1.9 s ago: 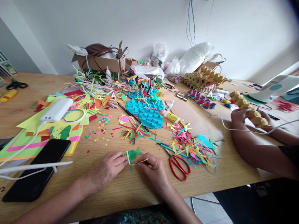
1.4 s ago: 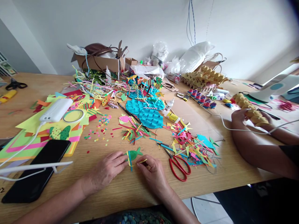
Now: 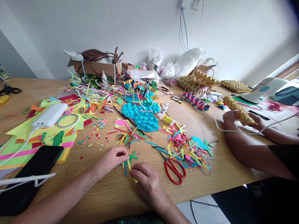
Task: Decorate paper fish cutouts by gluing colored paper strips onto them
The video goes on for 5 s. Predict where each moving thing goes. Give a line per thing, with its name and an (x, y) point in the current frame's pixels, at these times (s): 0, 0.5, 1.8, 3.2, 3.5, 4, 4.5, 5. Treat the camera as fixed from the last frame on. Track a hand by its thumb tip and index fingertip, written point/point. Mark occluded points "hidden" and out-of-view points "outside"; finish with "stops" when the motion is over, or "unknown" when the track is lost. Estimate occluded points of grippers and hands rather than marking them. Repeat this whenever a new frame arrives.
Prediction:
left hand: (131, 156)/(127, 161) (126, 153)/(126, 156) (124, 152)/(124, 156) (123, 151)/(126, 155) (119, 148)/(125, 152) (121, 179)/(130, 174) (124, 183)/(130, 176) (125, 184)/(130, 178)
right hand: (136, 173)/(129, 175) (132, 169)/(128, 173) (131, 171)/(126, 174) (131, 177)/(126, 177) (137, 182)/(135, 182) (132, 159)/(129, 163) (129, 156)/(128, 162) (129, 154)/(128, 159)

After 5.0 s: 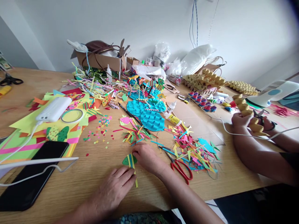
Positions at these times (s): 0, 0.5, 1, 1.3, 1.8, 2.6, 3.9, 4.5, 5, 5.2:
blue paper strip: (157, 143) (157, 143) (157, 143) (156, 143) (156, 143) (148, 141) (138, 158) (135, 159) stops
left hand: (132, 184)/(137, 178) (131, 185)/(136, 182) (114, 161)/(128, 161) (115, 161)/(129, 161) (119, 162)/(134, 163) (136, 150)/(138, 150) (136, 152)/(136, 156) (135, 153)/(133, 156) (134, 151)/(132, 155) (132, 151)/(132, 154)
right hand: (135, 153)/(134, 158) (148, 142)/(146, 143) (161, 142)/(159, 143) (159, 148)/(157, 148) (162, 144)/(161, 145) (156, 150)/(156, 152) (144, 164)/(140, 166) (139, 165)/(137, 169) stops

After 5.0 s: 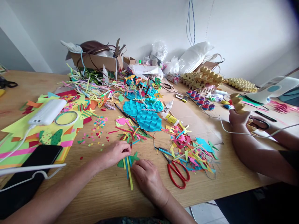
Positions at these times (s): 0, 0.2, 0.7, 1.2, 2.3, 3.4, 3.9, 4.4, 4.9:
long yellow paper strip: (129, 173) (129, 173) (129, 173) (129, 173) (129, 173) (128, 165) (130, 172) (129, 165) (129, 162)
left hand: (129, 153)/(128, 156) (128, 153)/(128, 156) (128, 153)/(128, 157) (129, 152)/(128, 157) (124, 154)/(130, 157) (127, 180)/(134, 176) (114, 167)/(122, 170) (122, 169)/(130, 166) (124, 172)/(130, 168)
right hand: (134, 168)/(132, 172) (133, 168)/(133, 173) (133, 168)/(133, 173) (133, 168)/(134, 175) (142, 167)/(137, 171) (130, 152)/(129, 156) (139, 174)/(134, 173) (135, 174)/(133, 179) (135, 169)/(134, 173)

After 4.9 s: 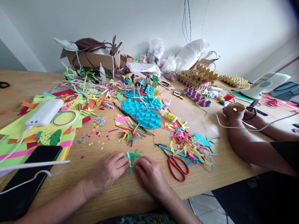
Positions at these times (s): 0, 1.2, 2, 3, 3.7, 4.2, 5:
short yellow paper strip: hidden (135, 163) (134, 158) (133, 158) (133, 158) (133, 160) (131, 157)
left hand: (126, 169)/(131, 164) (135, 155)/(130, 165) (132, 151)/(131, 154) (131, 150)/(131, 154) (130, 149)/(131, 153) (127, 148)/(133, 151) (128, 172)/(137, 167)
right hand: (137, 165)/(136, 169) (142, 167)/(136, 168) (139, 162)/(137, 167) (137, 165)/(136, 169) (137, 167)/(135, 170) (143, 167)/(139, 168) (135, 156)/(133, 161)

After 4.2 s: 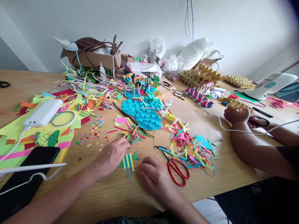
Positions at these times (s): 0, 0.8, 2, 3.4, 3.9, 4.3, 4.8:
left hand: (126, 150)/(132, 153) (126, 175)/(136, 170) (127, 178)/(135, 172) (118, 166)/(120, 171) (118, 166)/(123, 169) (121, 170)/(121, 175) (120, 168)/(121, 174)
right hand: (142, 170)/(138, 171) (134, 158)/(132, 164) (133, 152)/(131, 156) (144, 180)/(143, 183) (145, 179)/(145, 183) (138, 178)/(140, 182) (128, 178)/(132, 183)

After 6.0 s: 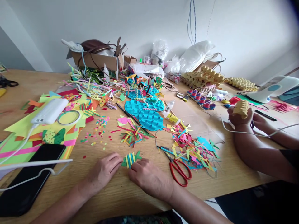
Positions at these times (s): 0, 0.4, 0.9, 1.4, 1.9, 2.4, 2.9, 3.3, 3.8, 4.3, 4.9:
green paper fish: (130, 159) (130, 159) (130, 159) (132, 157) (133, 157) (131, 159) (132, 159) (131, 159) (132, 159) (134, 159) (137, 157)
left hand: (121, 161)/(124, 165) (121, 163)/(125, 167) (121, 163)/(124, 167) (126, 166)/(132, 167) (130, 165)/(132, 168) (123, 161)/(130, 164) (124, 170)/(131, 166) (125, 170)/(131, 167) (122, 171)/(130, 168) (135, 161)/(132, 173) (142, 159)/(134, 166)
right hand: (132, 175)/(134, 177) (130, 175)/(133, 179) (134, 170)/(135, 174) (136, 168)/(135, 171) (134, 170)/(134, 168) (133, 170)/(133, 173) (134, 169)/(134, 173) (134, 168)/(134, 173) (143, 162)/(142, 168) (141, 166)/(139, 169) (142, 169)/(138, 171)

